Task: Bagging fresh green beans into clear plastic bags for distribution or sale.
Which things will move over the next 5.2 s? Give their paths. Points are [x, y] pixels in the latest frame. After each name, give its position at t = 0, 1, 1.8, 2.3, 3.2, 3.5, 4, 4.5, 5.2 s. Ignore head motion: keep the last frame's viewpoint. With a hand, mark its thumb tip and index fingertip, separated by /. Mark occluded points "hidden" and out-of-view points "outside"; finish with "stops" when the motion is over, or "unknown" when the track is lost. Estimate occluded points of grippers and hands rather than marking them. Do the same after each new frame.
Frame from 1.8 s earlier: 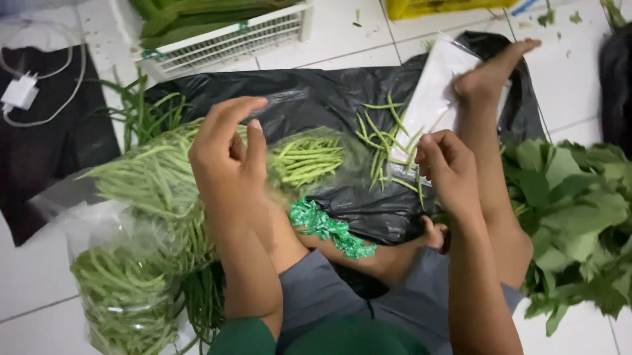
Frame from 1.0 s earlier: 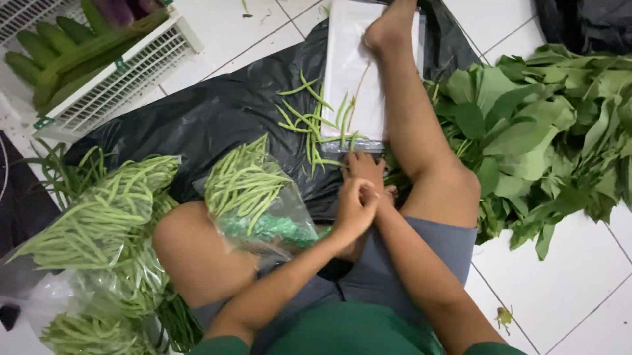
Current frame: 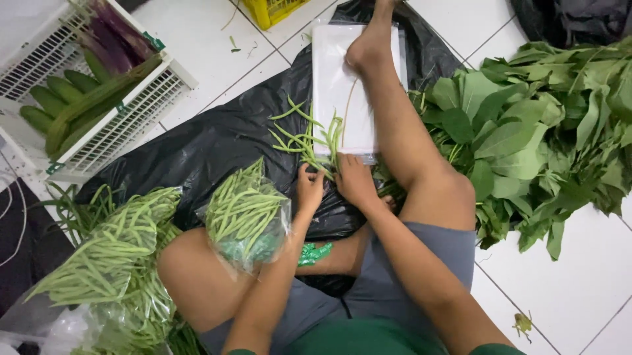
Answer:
handful of loose green beans: [312, 143] [314, 141] [315, 154] [313, 193] [313, 196] [298, 196] [300, 199] stops
left hand: [320, 171]/[306, 166] [315, 174]/[314, 174] [318, 186]/[317, 186] [320, 212]/[319, 212] [318, 193]/[324, 213] [305, 193]/[310, 207] [306, 196]/[312, 212] [306, 189]/[315, 209] [316, 190]/[319, 210]
right hand: [338, 175]/[340, 154] [343, 184]/[341, 188] [349, 181]/[347, 179] [326, 186]/[320, 194] [325, 210]/[327, 210] [325, 211]/[323, 212] [327, 200]/[329, 200] [325, 200]/[320, 201] [304, 148]/[298, 122]

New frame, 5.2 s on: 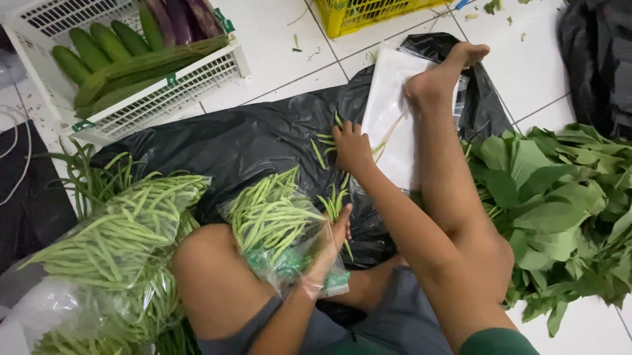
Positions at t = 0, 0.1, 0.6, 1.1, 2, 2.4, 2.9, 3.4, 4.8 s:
handful of loose green beans: [335, 208] [335, 207] [337, 201] [354, 215] [348, 212] [348, 215] [357, 223] [348, 217] [343, 219]
thin tan plant stem: [390, 133] [390, 133] [394, 167] [378, 199] [391, 211] [387, 210] [395, 213] [394, 226] [405, 233]
left hand: [349, 205]/[347, 225] [349, 206]/[347, 223] [349, 200]/[349, 229] [372, 214]/[366, 226] [366, 215]/[356, 223] [362, 209]/[362, 225] [369, 219]/[362, 215] [364, 216]/[362, 216] [362, 210]/[352, 234]
right hand: [340, 157]/[339, 130] [344, 149]/[343, 133] [380, 179]/[380, 175] [370, 212]/[363, 219] [364, 221]/[365, 227] [385, 210]/[383, 217] [379, 213]/[373, 205] [394, 209]/[384, 200] [382, 206]/[360, 207]

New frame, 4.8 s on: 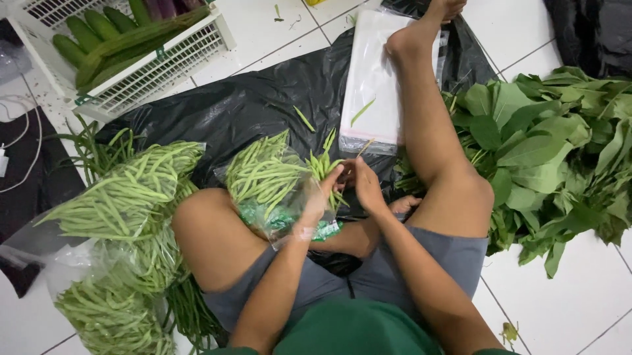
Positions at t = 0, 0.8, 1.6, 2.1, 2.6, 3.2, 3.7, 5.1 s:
handful of loose green beans: [325, 173] [314, 164] [316, 173] [316, 172] [326, 178] [321, 186] [328, 188] [318, 175]
single curved green bean: [362, 111] [362, 111] [362, 111] [350, 120] [353, 167] hidden hidden hidden
single short green bean: [304, 118] [304, 118] [304, 118] [304, 118] [304, 118] [304, 118] [304, 118] [337, 133]
thin tan plant stem: [362, 151] [350, 164] stops
left hand: [341, 161]/[334, 187] [324, 165]/[319, 182] [330, 170]/[302, 175] [328, 167]/[322, 186] [339, 174]/[337, 189] [345, 181]/[335, 181] [350, 192]/[340, 179] [324, 158]/[321, 177]
right hand: [361, 157]/[342, 162] [338, 153]/[334, 148] [337, 178]/[334, 185] [356, 129]/[351, 110] [353, 167]/[352, 165] [337, 189]/[336, 191] [343, 181]/[339, 178] [343, 141]/[345, 147]

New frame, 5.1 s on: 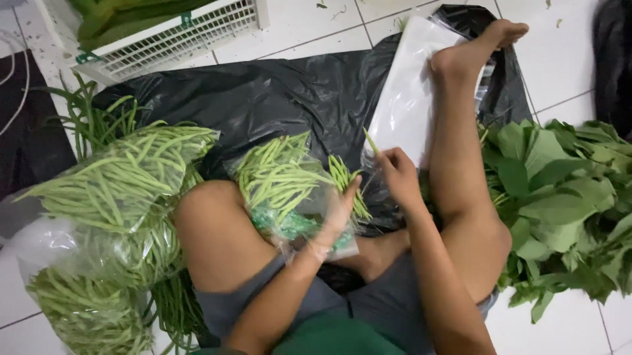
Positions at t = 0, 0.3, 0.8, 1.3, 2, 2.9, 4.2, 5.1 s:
small clear bag of green beans: [282, 184] [282, 184] [282, 184] [282, 184] [279, 186] [279, 175] [283, 181] [311, 205]
handful of loose green beans: [347, 186] [357, 195] [360, 217] [370, 234] [363, 293] [302, 230] [292, 233] hidden
left hand: [362, 173]/[345, 187] [384, 190]/[373, 184] [396, 227]/[358, 218] [383, 232]/[369, 250] [284, 264]/[283, 260] [260, 254]/[269, 218] [273, 264]/[273, 220] [256, 276]/[279, 243]
right hand: [379, 155]/[378, 161] [377, 213]/[376, 215] [373, 251]/[364, 208] [361, 242]/[359, 211] [374, 323]/[341, 271] [292, 231]/[287, 222] [301, 260]/[304, 231] [394, 222]/[390, 209]

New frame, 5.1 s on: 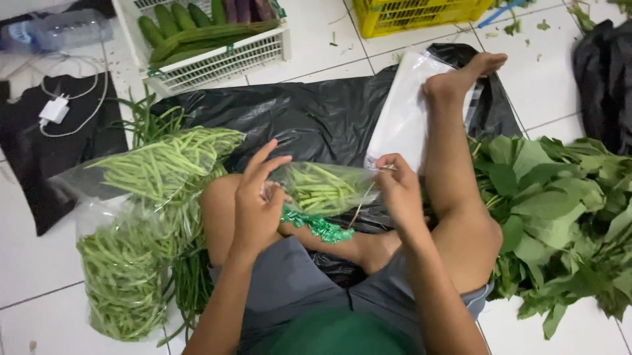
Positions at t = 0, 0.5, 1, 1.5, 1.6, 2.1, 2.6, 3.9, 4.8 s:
small clear bag of green beans: [321, 187] [331, 209] [336, 207] [339, 198] [338, 199] [341, 204] [333, 197] [256, 121] [262, 142]
left hand: [275, 183]/[292, 159] [287, 222]/[299, 173] [315, 207]/[321, 213] [304, 179]/[303, 202] [301, 179]/[304, 197] [350, 227]/[354, 189] [321, 212]/[330, 172] [262, 131]/[244, 137] [327, 206]/[310, 208]
right hand: [380, 176]/[376, 166] [405, 220]/[397, 183] [366, 219]/[373, 201] [385, 176]/[382, 203] [381, 180]/[378, 200] [374, 181]/[371, 192] [367, 178]/[366, 184] [261, 148]/[280, 123] [337, 214]/[336, 204]

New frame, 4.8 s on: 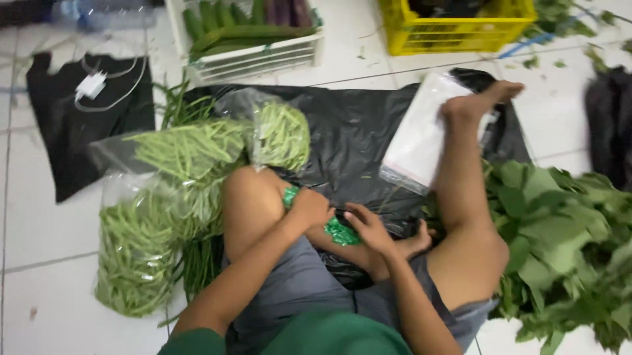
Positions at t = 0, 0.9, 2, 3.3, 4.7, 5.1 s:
stack of empty clear plastic bags: [427, 130] [427, 130] [427, 130] [427, 130] [461, 154] [489, 164]
left hand: [333, 210]/[316, 211] [355, 243]/[343, 248] outside [375, 187]/[371, 180] [369, 200]/[362, 192] [378, 178]/[370, 167]
right hand: [344, 215]/[344, 206] [354, 255]/[354, 241] [403, 334]/[386, 316] [444, 178]/[464, 181] [443, 190]/[460, 186] [411, 185]/[417, 174]

